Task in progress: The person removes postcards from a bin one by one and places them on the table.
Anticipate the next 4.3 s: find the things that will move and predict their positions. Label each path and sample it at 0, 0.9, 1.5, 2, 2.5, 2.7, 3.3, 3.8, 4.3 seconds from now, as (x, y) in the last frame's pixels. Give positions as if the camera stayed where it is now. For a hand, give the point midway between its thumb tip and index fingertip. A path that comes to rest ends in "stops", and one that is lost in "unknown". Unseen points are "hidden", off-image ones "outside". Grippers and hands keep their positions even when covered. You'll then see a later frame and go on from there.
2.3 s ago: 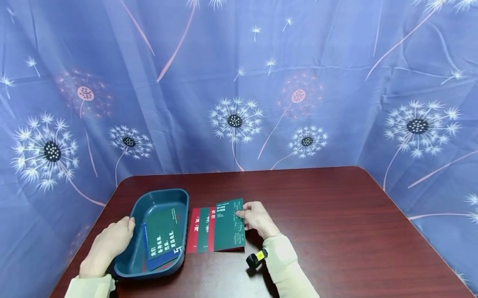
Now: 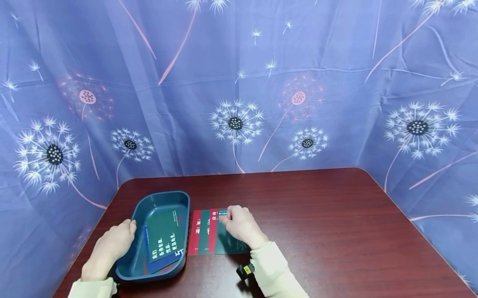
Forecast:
green postcard with bold white text columns: (165, 235) (165, 235) (165, 235) (155, 234) (154, 236) (154, 236) (153, 223) (165, 213) (195, 202)
right hand: (227, 221) (163, 235) (160, 230) (158, 234) (156, 233) (158, 227) (163, 217) (178, 208) (207, 192)

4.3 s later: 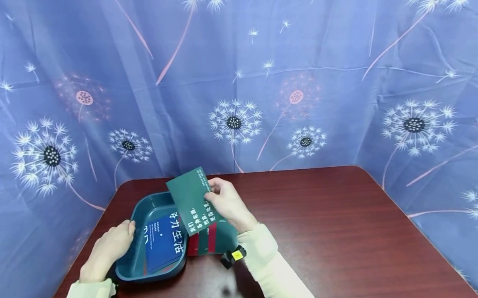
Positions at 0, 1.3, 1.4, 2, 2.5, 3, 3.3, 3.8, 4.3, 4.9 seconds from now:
green postcard with bold white text columns: (194, 201) (239, 224) (239, 223) (239, 226) (238, 227) stops
right hand: (206, 191) (249, 214) (249, 215) (252, 219) (251, 219) (250, 216) (248, 213) (231, 210) (191, 220) (163, 233)

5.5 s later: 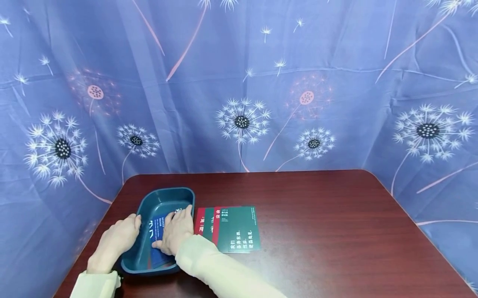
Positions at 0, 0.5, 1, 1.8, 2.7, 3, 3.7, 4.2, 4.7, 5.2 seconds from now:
blue postcard with large white characters: (161, 235) (158, 234) (159, 228) (159, 217) (203, 212) (222, 210) (249, 223) (249, 224) stops
right hand: (163, 229) (163, 223) (167, 217) (165, 213) (208, 203) (229, 203) (256, 215) (257, 219) (261, 217) (263, 216)

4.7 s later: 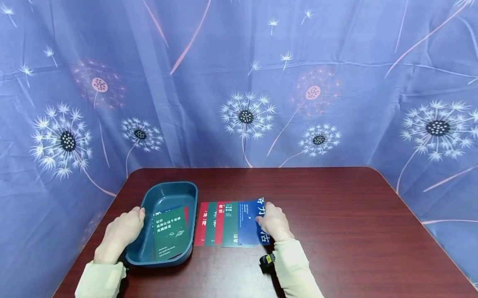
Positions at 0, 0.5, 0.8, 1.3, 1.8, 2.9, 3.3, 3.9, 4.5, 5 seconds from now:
green postcard with planet drawing: (170, 233) (170, 233) (170, 233) (170, 233) (170, 233) (170, 233) (164, 242) (166, 235) (169, 234) (171, 237)
right hand: (264, 213) (266, 212) (264, 212) (259, 210) (238, 210) (167, 218) (166, 219) (167, 225) (168, 216) (170, 223)

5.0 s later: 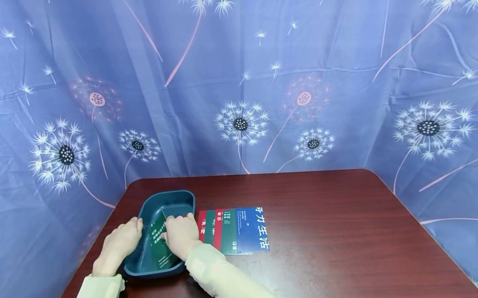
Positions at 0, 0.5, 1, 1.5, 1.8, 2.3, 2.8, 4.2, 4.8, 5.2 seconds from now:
green postcard with planet drawing: (161, 241) (161, 235) (158, 224) (188, 212) (226, 211) (256, 219) (258, 224) (255, 229) stops
right hand: (168, 232) (167, 228) (167, 218) (196, 202) (232, 199) (263, 207) (266, 212) (267, 215) (267, 215) (260, 205)

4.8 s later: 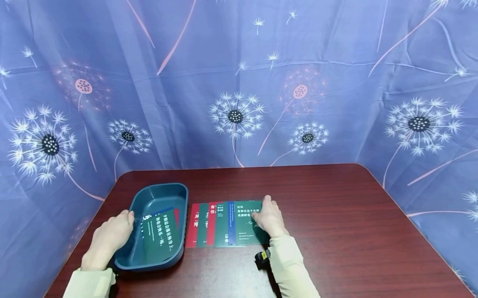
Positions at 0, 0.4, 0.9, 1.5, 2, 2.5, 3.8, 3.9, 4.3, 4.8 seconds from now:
green postcard with two long text lines: (160, 235) (160, 235) (160, 235) (160, 235) (152, 231) (155, 231) (154, 229) (153, 228) (154, 222) (159, 218)
right hand: (260, 208) (254, 199) (207, 198) (160, 216) (156, 219) (157, 229) (163, 220) (163, 220) (162, 216) (163, 203)

